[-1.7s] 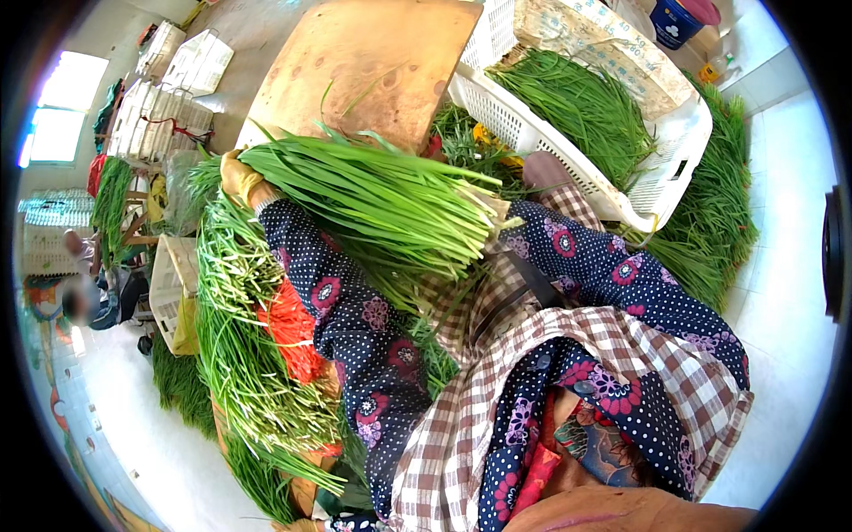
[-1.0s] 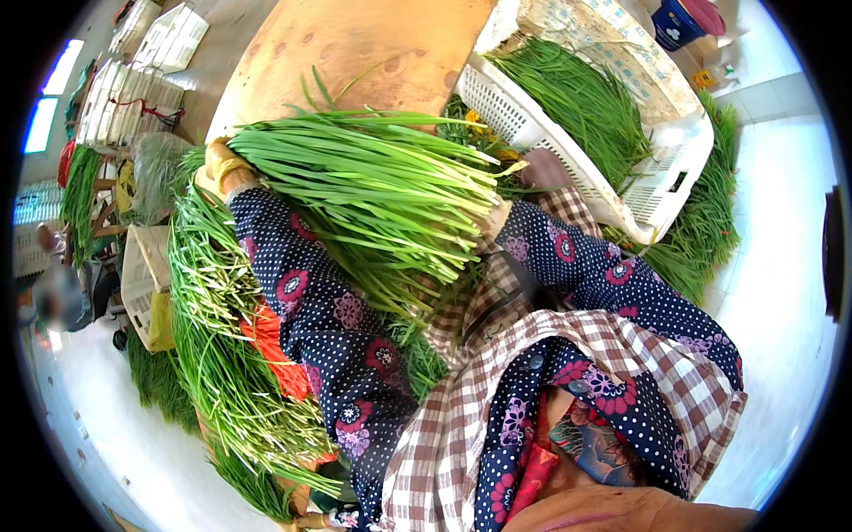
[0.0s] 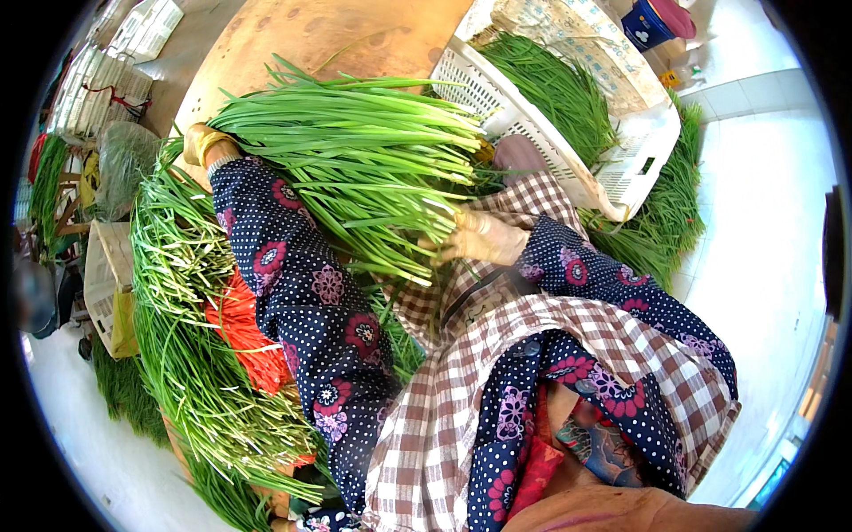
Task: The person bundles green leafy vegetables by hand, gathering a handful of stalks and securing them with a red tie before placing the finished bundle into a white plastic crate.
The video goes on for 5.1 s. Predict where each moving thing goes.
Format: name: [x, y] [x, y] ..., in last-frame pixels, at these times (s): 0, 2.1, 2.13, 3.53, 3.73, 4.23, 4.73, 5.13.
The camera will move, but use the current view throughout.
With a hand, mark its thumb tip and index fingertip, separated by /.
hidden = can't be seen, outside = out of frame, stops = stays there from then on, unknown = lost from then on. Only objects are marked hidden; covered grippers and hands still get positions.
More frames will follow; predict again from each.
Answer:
large bunch of green garlic chives: [359, 160] [336, 156] [336, 154] [322, 131] stops
left hand: [219, 138]/[213, 141] [184, 141]/[196, 143] [183, 140]/[195, 142] [371, 216]/[381, 212] [369, 210]/[383, 213] [361, 211]/[377, 216] [355, 230]/[368, 227] [369, 213]/[378, 211]
right hand: [454, 210]/[429, 216] [527, 226]/[521, 217] [523, 219]/[519, 205] [390, 221]/[381, 202] [388, 218]/[389, 208] [419, 191]/[418, 195] [414, 199]/[414, 191] [394, 224]/[395, 208]

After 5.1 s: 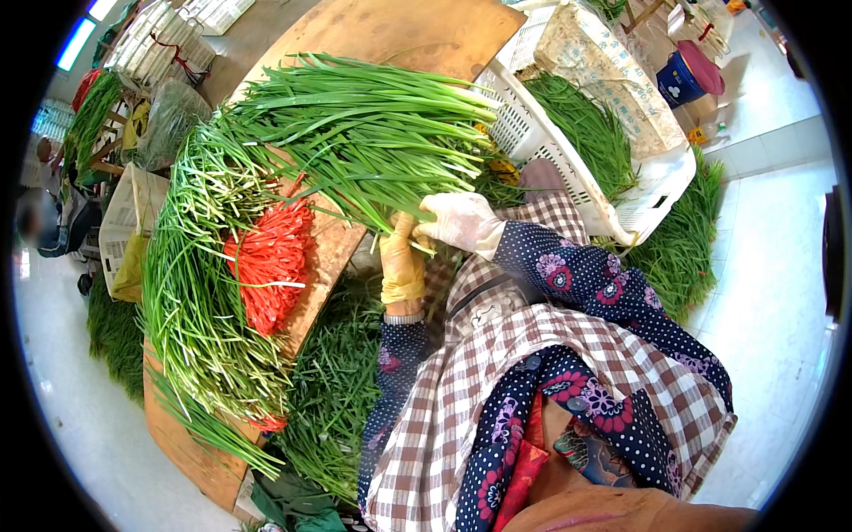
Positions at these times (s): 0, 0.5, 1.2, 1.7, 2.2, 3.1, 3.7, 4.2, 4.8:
left hand: [402, 211]/[411, 212] [402, 210]/[411, 224] [400, 215]/[411, 226] [378, 217]/[398, 209] [394, 222]/[403, 219] [393, 216]/[403, 214] [407, 205]/[417, 197] [412, 211]/[428, 215] [401, 213]/[421, 212]
right hand: [423, 226]/[427, 212] [433, 206]/[431, 209] [426, 214]/[426, 216] [519, 210]/[525, 209] [428, 211]/[437, 211] [474, 222]/[467, 206] [490, 250]/[492, 247] [447, 253]/[452, 250] [419, 220]/[420, 212]

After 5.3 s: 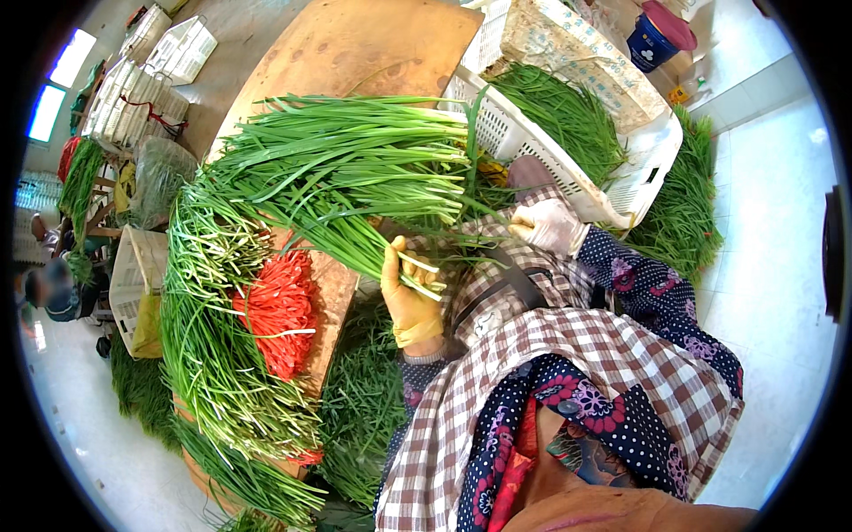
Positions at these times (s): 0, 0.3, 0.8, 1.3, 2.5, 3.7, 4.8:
large bunch of green garlic chives: [349, 153] [349, 153] [349, 153] [349, 153] [349, 153] [342, 158] [338, 206]
small handful of green garlic chives: [349, 239] [321, 243] [153, 254] hidden [292, 187] [315, 197] hidden
left hand: [387, 249]/[402, 243] [339, 256]/[348, 234] [145, 297]/[151, 205] unknown
right hand: [511, 235]/[513, 228] [434, 230]/[432, 218] [425, 215]/[418, 208] [412, 198]/[412, 195] [455, 191]/[456, 165] [416, 139]/[414, 96] [440, 205]/[426, 170]

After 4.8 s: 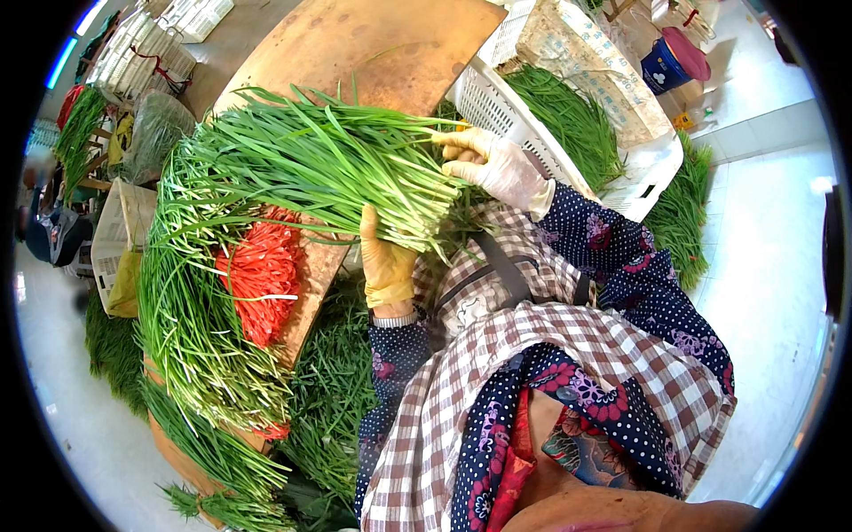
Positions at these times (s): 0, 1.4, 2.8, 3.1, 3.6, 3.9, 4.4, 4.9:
large bunch of green garlic chives: [339, 166] [320, 178] [322, 159] stops
left hand: [369, 207]/[385, 183] [365, 234]/[375, 212] [375, 222]/[376, 214] [364, 236]/[371, 231] [382, 219]/[381, 211] [370, 227]/[373, 219] [357, 222]/[370, 207] [375, 218]/[380, 209]
right hand: [444, 179]/[435, 143] [406, 193]/[402, 190] [432, 241]/[420, 235] [409, 210]/[405, 205] [436, 264]/[428, 262] [532, 161]/[525, 166] [396, 205]/[389, 194] [405, 238]/[400, 230]

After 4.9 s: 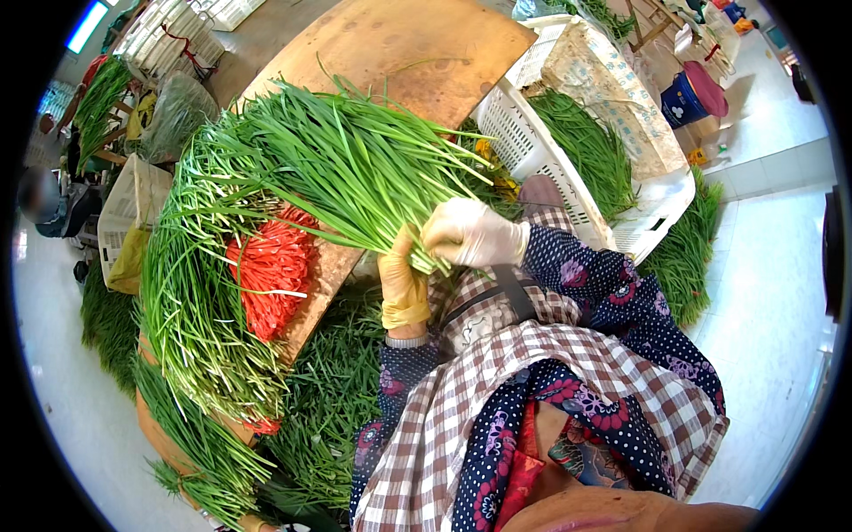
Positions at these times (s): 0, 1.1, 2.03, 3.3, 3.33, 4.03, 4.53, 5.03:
left hand: [403, 227]/[408, 220] [414, 230]/[417, 223] [382, 230]/[400, 220] [396, 236]/[400, 217] [395, 237]/[399, 218] [392, 244]/[399, 227] [392, 246]/[402, 224] [409, 226]/[415, 213]
right hand: [432, 251]/[429, 243] [454, 294]/[439, 286] [411, 247]/[406, 239] [515, 219]/[516, 202] [505, 217]/[504, 200] [429, 240]/[427, 235] [438, 230]/[435, 226] [438, 260]/[440, 256]

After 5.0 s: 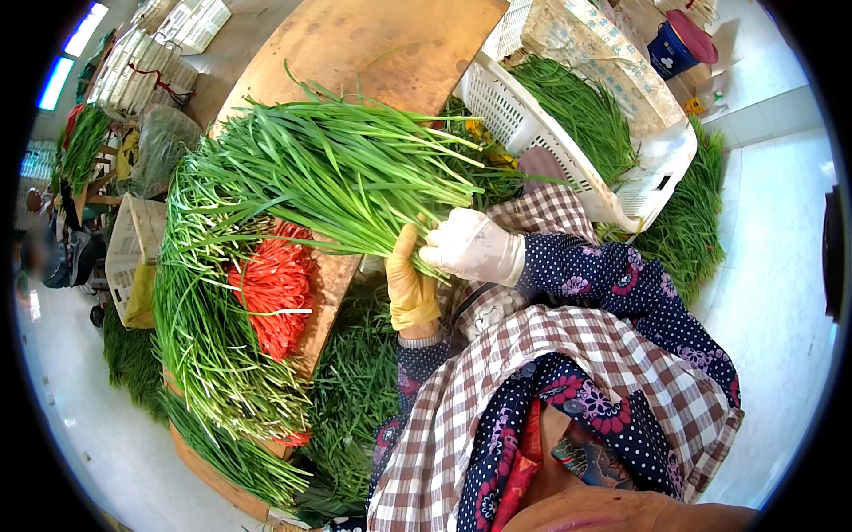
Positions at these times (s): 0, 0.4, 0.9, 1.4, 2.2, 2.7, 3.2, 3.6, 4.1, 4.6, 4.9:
small handful of green garlic chives: [357, 229] [354, 230] [347, 233] [344, 230] [335, 231] [334, 235] [333, 228] [321, 218] [330, 218] [326, 218] [311, 210]
left hand: [402, 231]/[407, 215] [409, 229]/[412, 222] [395, 232]/[397, 228] [388, 234]/[398, 223] [380, 243]/[388, 231] [386, 244]/[396, 230] [371, 257]/[377, 243] [355, 276]/[375, 226] [365, 269]/[372, 225] [374, 253]/[375, 216] [349, 270]/[367, 224]
right hand: [436, 261]/[437, 257] [502, 291]/[499, 290] [600, 104]/[590, 97] [422, 236]/[410, 229] [506, 227]/[499, 212] [426, 225]/[427, 219] [500, 238]/[500, 229] [423, 280]/[433, 269] [436, 223]/[445, 201] [439, 201]/[450, 194] [411, 206]/[423, 194]

